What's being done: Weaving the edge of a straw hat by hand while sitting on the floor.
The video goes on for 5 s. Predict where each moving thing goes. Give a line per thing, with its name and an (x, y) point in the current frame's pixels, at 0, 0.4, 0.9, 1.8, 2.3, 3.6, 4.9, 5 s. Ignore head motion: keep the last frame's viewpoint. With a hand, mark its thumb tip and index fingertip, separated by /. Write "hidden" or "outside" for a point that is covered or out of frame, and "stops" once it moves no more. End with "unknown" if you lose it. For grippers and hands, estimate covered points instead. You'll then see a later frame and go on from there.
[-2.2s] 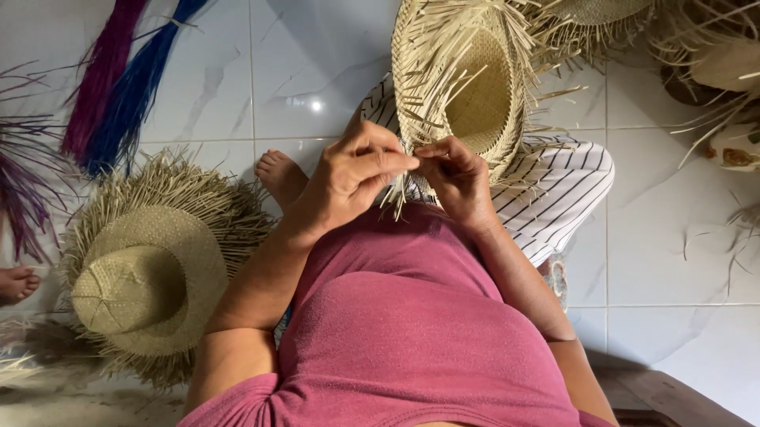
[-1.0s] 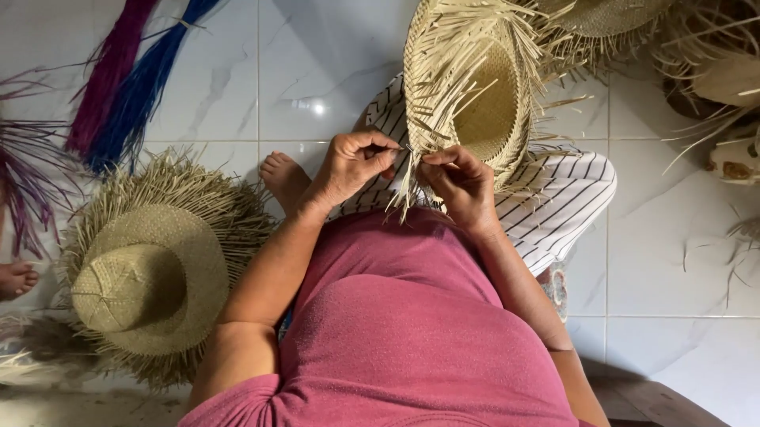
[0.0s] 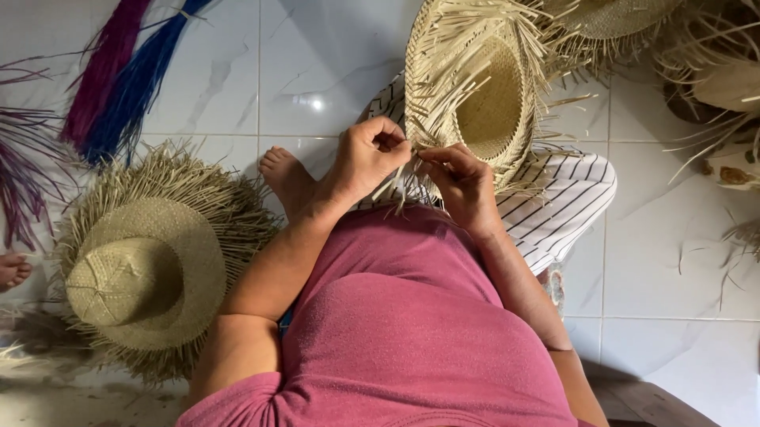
left hand: (410, 147)/(404, 142) (420, 150)/(414, 157) (413, 139)/(408, 143) (414, 143)/(407, 143) (409, 149)/(405, 143) (405, 162)/(419, 155) (414, 159)/(431, 137) (414, 169)/(432, 132)
right hand: (423, 164)/(421, 153) (421, 162)/(420, 153) (440, 170)/(417, 152) (476, 185)/(472, 165) (436, 176)/(423, 163) (438, 176)/(429, 170) (437, 168)/(439, 159) (436, 161)/(439, 154)

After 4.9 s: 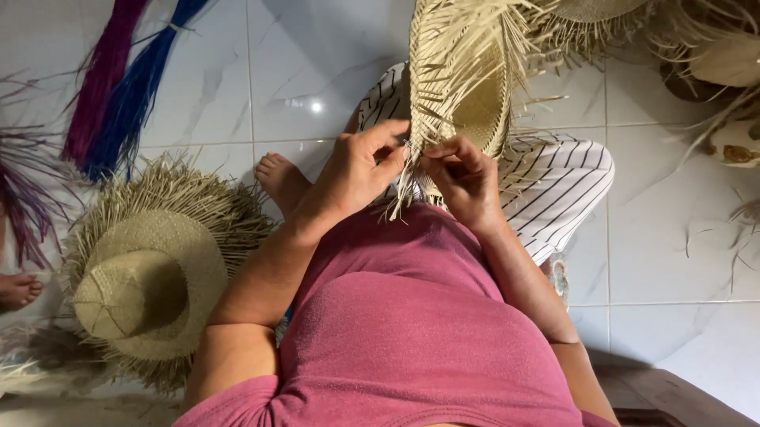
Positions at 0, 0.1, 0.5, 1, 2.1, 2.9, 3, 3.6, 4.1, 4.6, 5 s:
left hand: (398, 152)/(413, 130) (396, 162)/(412, 125) (391, 137)/(408, 132) (404, 144)/(410, 143) (397, 149)/(397, 149) (400, 142)/(393, 137) (403, 145)/(393, 133) (408, 160)/(404, 159) (406, 135)/(402, 139) (397, 131)/(393, 127) (385, 129)/(383, 129)
right hand: (423, 160)/(424, 151) (422, 154)/(424, 147) (416, 152)/(419, 148) (418, 153)/(421, 148) (419, 154)/(421, 148) (414, 158)/(417, 152) (410, 160)/(414, 154) (410, 152)/(410, 144) (412, 154)/(404, 141) (436, 170)/(417, 146) (441, 174)/(424, 150)

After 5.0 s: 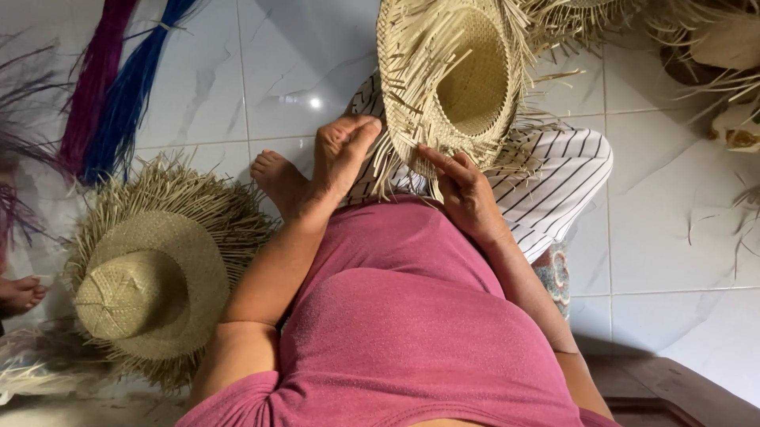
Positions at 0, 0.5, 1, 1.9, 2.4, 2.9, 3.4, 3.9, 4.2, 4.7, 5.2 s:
left hand: (383, 129)/(382, 128) (383, 118)/(378, 130) (388, 120)/(379, 141) (387, 137)/(391, 146) (385, 135)/(392, 135) (386, 132)/(392, 133) (386, 131)/(391, 128) (390, 130)/(393, 130) (393, 128)/(394, 122) (391, 126)/(393, 126) (386, 118)/(388, 125)

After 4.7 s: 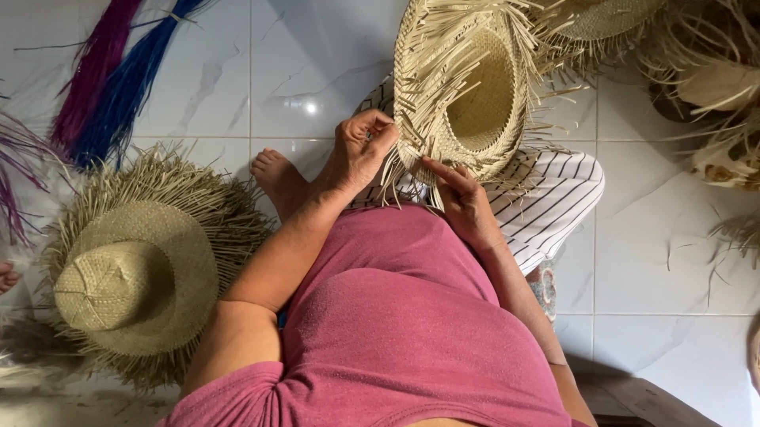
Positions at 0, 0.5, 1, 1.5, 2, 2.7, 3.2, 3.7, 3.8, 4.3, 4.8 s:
left hand: (397, 132)/(400, 133) (394, 125)/(395, 131) (395, 120)/(399, 123) (398, 115)/(401, 120) (398, 109)/(402, 113) (397, 104)/(399, 107) (403, 149)/(402, 146) (402, 150)/(412, 139) (400, 150)/(407, 138) (403, 144)/(407, 135) (398, 142)/(408, 139)
right hand: (439, 181)/(425, 158) (441, 180)/(426, 158) (442, 181)/(428, 158) (442, 181)/(428, 158) (444, 180)/(430, 158) (442, 183)/(428, 159) (458, 175)/(453, 152) (434, 172)/(426, 159) stops

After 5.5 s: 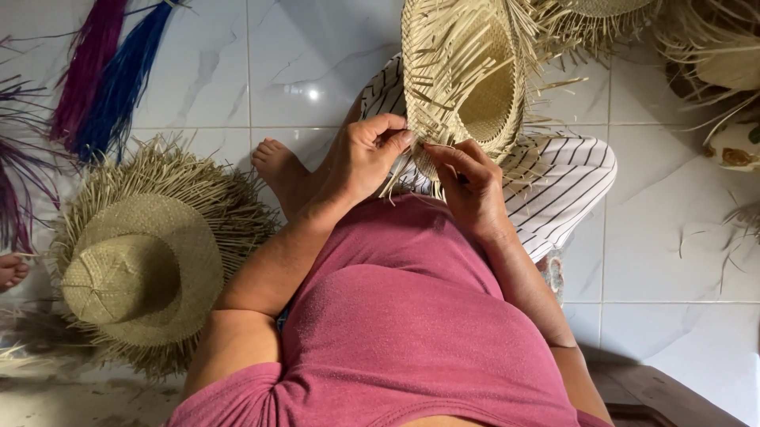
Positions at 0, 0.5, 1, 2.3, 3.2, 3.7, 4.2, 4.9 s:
left hand: (411, 135)/(414, 132) (406, 143)/(419, 132) (411, 145)/(421, 138) (412, 137)/(429, 138) (411, 139)/(415, 136) (413, 139)/(417, 136) (420, 140)/(406, 140) (419, 135)/(420, 136)

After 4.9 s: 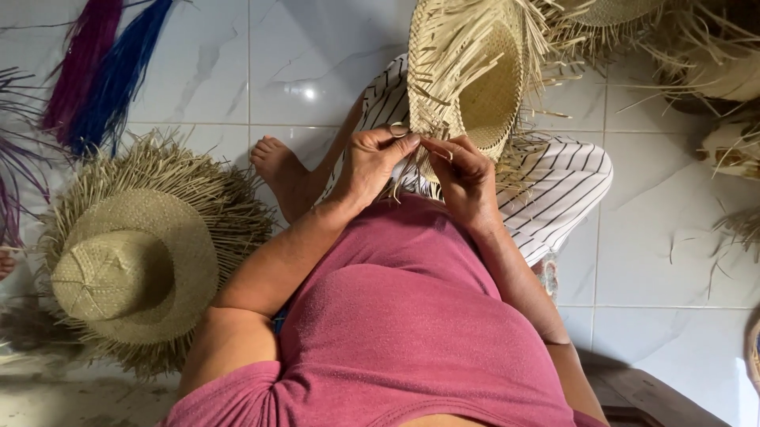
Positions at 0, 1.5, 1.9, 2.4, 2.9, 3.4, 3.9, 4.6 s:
left hand: (421, 136)/(422, 138) (399, 122)/(400, 128) (406, 127)/(403, 125) (401, 127)/(400, 125) (403, 126)/(401, 127) (400, 131)/(401, 131) (401, 131)/(400, 131) (408, 130)/(409, 127)
right hand: (430, 157)/(424, 142) (445, 172)/(431, 148) (444, 172)/(431, 147) (444, 173)/(431, 148) (445, 173)/(432, 147) (446, 175)/(432, 148) (446, 174)/(432, 147) (460, 170)/(451, 149)

